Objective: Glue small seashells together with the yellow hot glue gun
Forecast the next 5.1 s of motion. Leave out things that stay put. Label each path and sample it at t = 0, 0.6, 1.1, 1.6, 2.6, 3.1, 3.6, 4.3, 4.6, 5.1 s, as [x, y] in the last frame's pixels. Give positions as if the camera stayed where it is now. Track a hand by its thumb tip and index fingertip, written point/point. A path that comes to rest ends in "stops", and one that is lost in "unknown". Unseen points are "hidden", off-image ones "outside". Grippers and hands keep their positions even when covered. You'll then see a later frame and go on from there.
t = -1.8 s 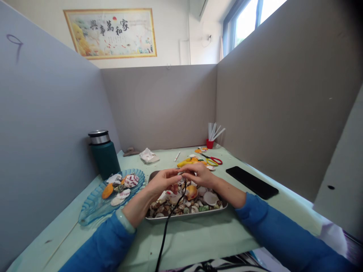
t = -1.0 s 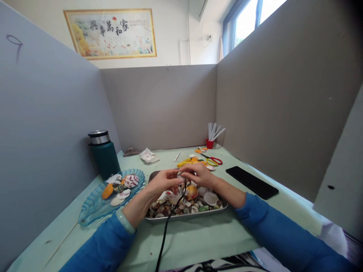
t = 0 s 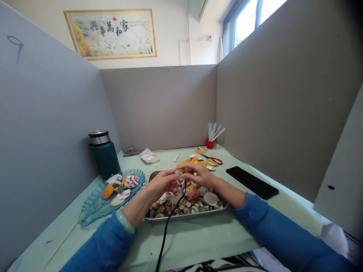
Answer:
left hand: [182, 175]/[185, 175] [182, 176]/[183, 178] [182, 176]/[183, 179] [182, 178]/[182, 179] [183, 178]/[182, 179] [183, 178]/[184, 177] [183, 179]/[183, 180] stops

